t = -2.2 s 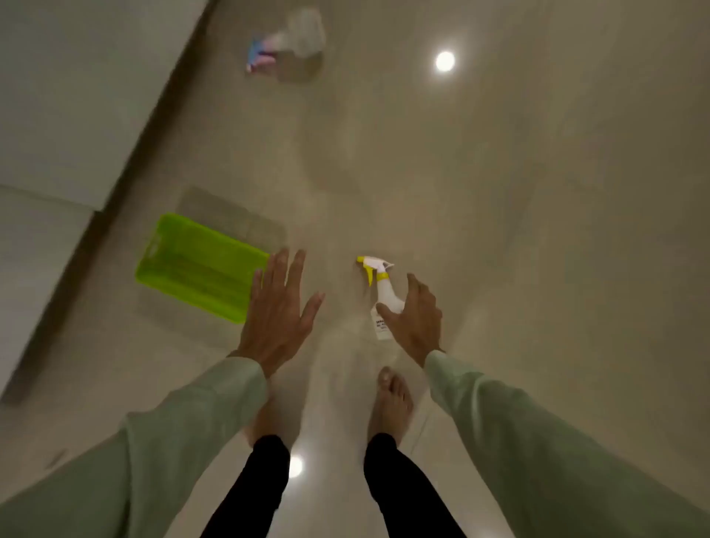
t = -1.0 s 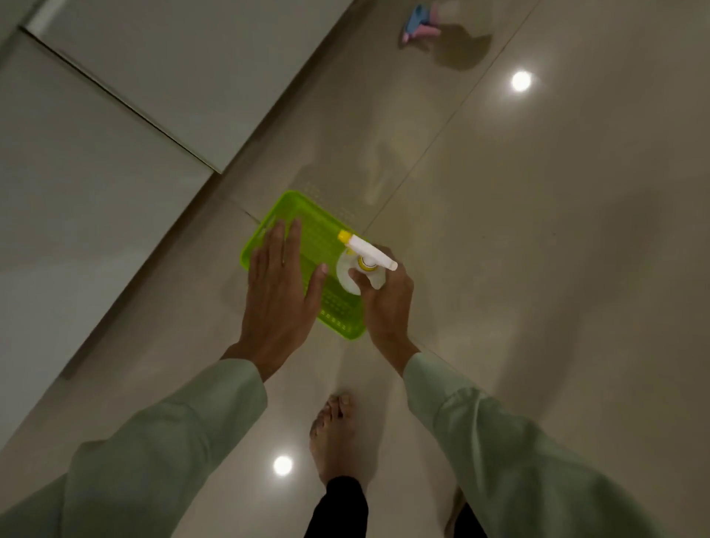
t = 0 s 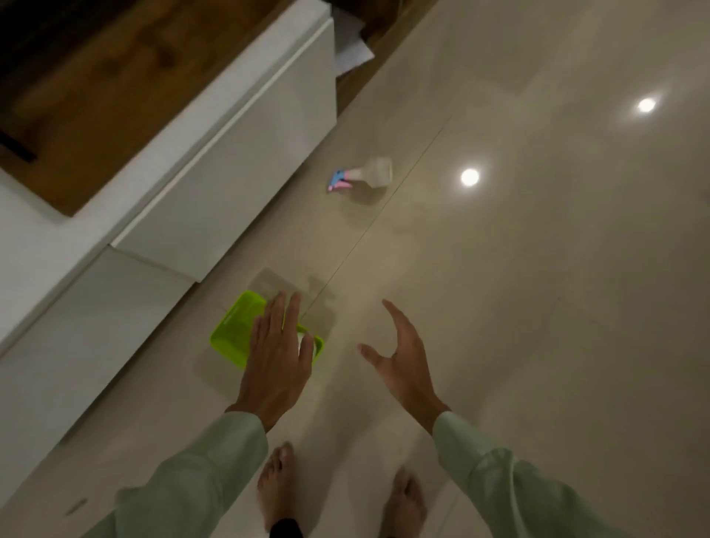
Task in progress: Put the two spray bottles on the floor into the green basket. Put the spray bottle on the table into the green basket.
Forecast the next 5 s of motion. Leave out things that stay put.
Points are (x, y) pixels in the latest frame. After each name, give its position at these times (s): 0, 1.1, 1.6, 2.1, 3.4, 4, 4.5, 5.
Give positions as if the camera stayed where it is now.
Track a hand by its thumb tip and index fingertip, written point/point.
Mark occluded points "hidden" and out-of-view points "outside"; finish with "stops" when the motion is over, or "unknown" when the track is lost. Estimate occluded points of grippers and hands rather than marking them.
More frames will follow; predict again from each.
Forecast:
spray bottle with blue and pink trigger: (366, 174) (366, 174) (368, 177) (354, 169) (220, 323) (237, 321) stops
left hand: (307, 334)/(295, 295) (348, 174)/(337, 160) (342, 178)/(329, 166) (308, 165)/(290, 145) (171, 350)/(164, 325) (186, 338)/(184, 315) (100, 360)/(92, 323) outside
right hand: (360, 347)/(385, 301) (364, 182)/(360, 146) (371, 187)/(374, 170) (337, 179)/(355, 157) (207, 323)/(229, 312) (228, 329)/(251, 314) (154, 361)/(186, 325) outside

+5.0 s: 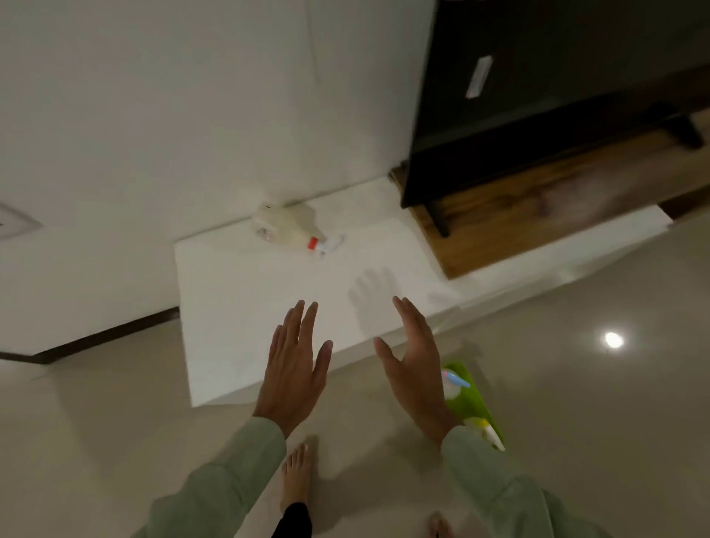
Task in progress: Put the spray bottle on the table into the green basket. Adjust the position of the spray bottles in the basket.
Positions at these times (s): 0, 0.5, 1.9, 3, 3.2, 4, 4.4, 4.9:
spray bottle with white trigger and red collar: (293, 232) (293, 232) (483, 421) (452, 412) (453, 411) stops
left hand: (327, 341)/(312, 302) (229, 268)/(220, 243) (453, 384)/(450, 350) (433, 386)/(437, 365) (433, 386)/(438, 366) (452, 393)/(458, 371) (459, 392)/(466, 371) (453, 387)/(460, 370)
right hand: (377, 334)/(396, 297) (263, 264)/(287, 219) (499, 458)/(512, 404) (448, 418)/(455, 408) (444, 418)/(447, 409) (491, 454)/(502, 434) (494, 434)/(496, 435) (494, 430)/(495, 439)

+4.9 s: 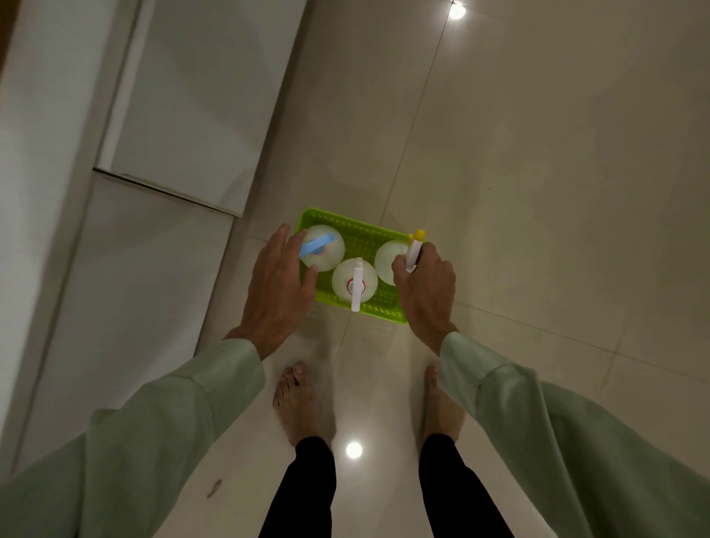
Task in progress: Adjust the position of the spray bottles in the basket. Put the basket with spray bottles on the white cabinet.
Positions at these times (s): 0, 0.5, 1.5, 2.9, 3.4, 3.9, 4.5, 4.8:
spray bottle with yellow and white trigger: (398, 261) (399, 262) (399, 262) (399, 262) (399, 262) (414, 250) (465, 206) (209, 421)
spray bottle with blue and pink trigger: (322, 247) (321, 248) (326, 240) (324, 240) (324, 240) (318, 238) (178, 321) outside
spray bottle with white trigger and red collar: (355, 282) (355, 282) (355, 280) (354, 280) (354, 280) (361, 280) (358, 376) outside
green plastic basket: (359, 264) (359, 264) (359, 264) (359, 264) (359, 266) (364, 262) (341, 312) outside
left hand: (311, 268)/(300, 233) (296, 239)/(295, 272) (325, 227)/(320, 216) (293, 223)/(294, 236) (313, 260)/(303, 230) (292, 266)/(298, 228) (124, 477)/(28, 346) unknown
right hand: (405, 257)/(415, 261) (411, 245)/(435, 247) (351, 283)/(359, 278) (422, 292)/(415, 311) (404, 298)/(414, 263) (427, 291)/(423, 252) (585, 306)/(502, 199) outside/(214, 413)

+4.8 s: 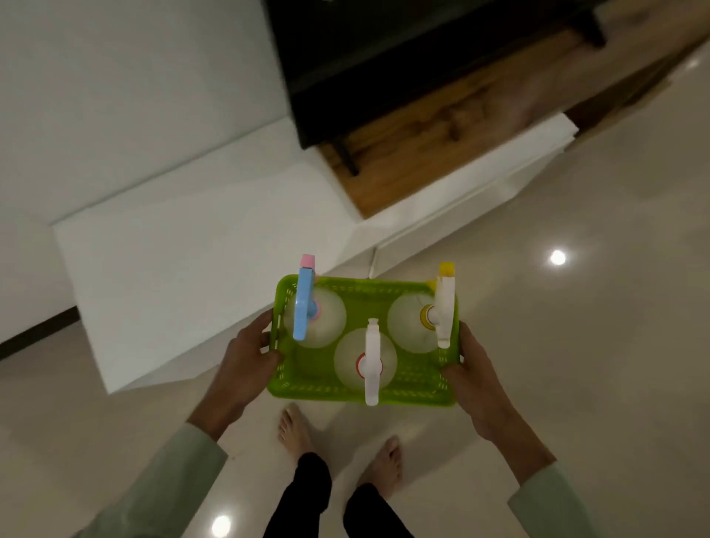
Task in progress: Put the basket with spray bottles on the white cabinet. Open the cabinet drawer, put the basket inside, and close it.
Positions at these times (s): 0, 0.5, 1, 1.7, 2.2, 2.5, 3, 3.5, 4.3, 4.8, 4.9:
spray bottle with yellow and white trigger: (422, 321) (262, 284) (222, 242) (227, 231) stops
spray bottle with blue and pink trigger: (315, 316) (155, 324) (144, 287) (151, 272) stops
spray bottle with white trigger and red collar: (366, 359) (215, 345) (188, 293) (194, 276) stops
green plastic basket: (365, 341) (219, 326) (194, 281) (198, 266) stops
white cabinet drawer: (227, 349) (227, 349) (227, 349) (227, 349) (227, 349) (227, 349) (250, 328) (245, 361) (267, 396) (272, 413) (272, 413)
left hand: (276, 357)/(290, 306) (114, 385)/(113, 331) (105, 336)/(105, 300) (128, 316)/(107, 304) (198, 376)/(197, 373) (221, 362)/(232, 360) (216, 362)/(238, 345) (240, 398)/(238, 388) (263, 444)/(251, 414) (275, 461)/(255, 433) (246, 435)/(223, 412)
right hand: (450, 368)/(434, 318) (293, 321)/(272, 282) (252, 265)/(241, 251) (248, 261)/(256, 235) (295, 333)/(295, 325) (307, 315)/(301, 317) (323, 298)/(302, 306) (299, 366)/(293, 362) (332, 400)/(308, 379) (323, 411)/(311, 388) (301, 386)/(295, 362)

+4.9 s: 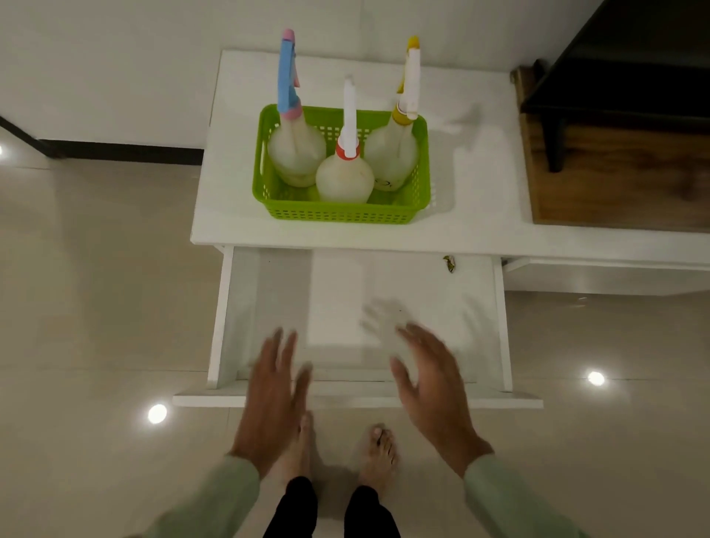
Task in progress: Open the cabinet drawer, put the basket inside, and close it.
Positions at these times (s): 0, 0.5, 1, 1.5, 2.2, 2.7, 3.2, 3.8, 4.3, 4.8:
spray bottle with yellow and white trigger: (393, 145) (393, 145) (410, 174) (417, 289) (401, 316) (392, 320) (393, 321) (393, 321) (393, 321) hidden
spray bottle with blue and pink trigger: (296, 143) (296, 143) (302, 174) (313, 292) (328, 313) (324, 318) (328, 319) (328, 319) (328, 319) hidden
spray bottle with white trigger and red collar: (345, 173) (345, 173) (358, 208) (367, 333) (365, 345) stops
green plastic basket: (342, 165) (342, 165) (356, 195) (365, 314) (364, 332) stops
white cabinet drawer: (359, 361) (359, 361) (359, 361) (359, 361) (359, 361) (359, 361) (359, 361) (364, 379) (364, 336) (363, 275)
left hand: (308, 368)/(295, 329) (275, 181)/(257, 160) (264, 229)/(269, 197) (275, 360)/(283, 329) (305, 357)/(299, 342) (304, 357)/(298, 345) (295, 349)/(288, 331) (304, 425)/(318, 400) (311, 358)/(318, 327) (307, 277)/(333, 232)
right hand: (395, 355)/(398, 326) (416, 184)/(444, 160) (447, 239)/(438, 192) (453, 355)/(447, 312) (426, 342)/(427, 340) (413, 339)/(415, 340) (436, 361)/(432, 336) (423, 406)/(420, 396) (428, 357)/(418, 327) (435, 286)/(409, 237)

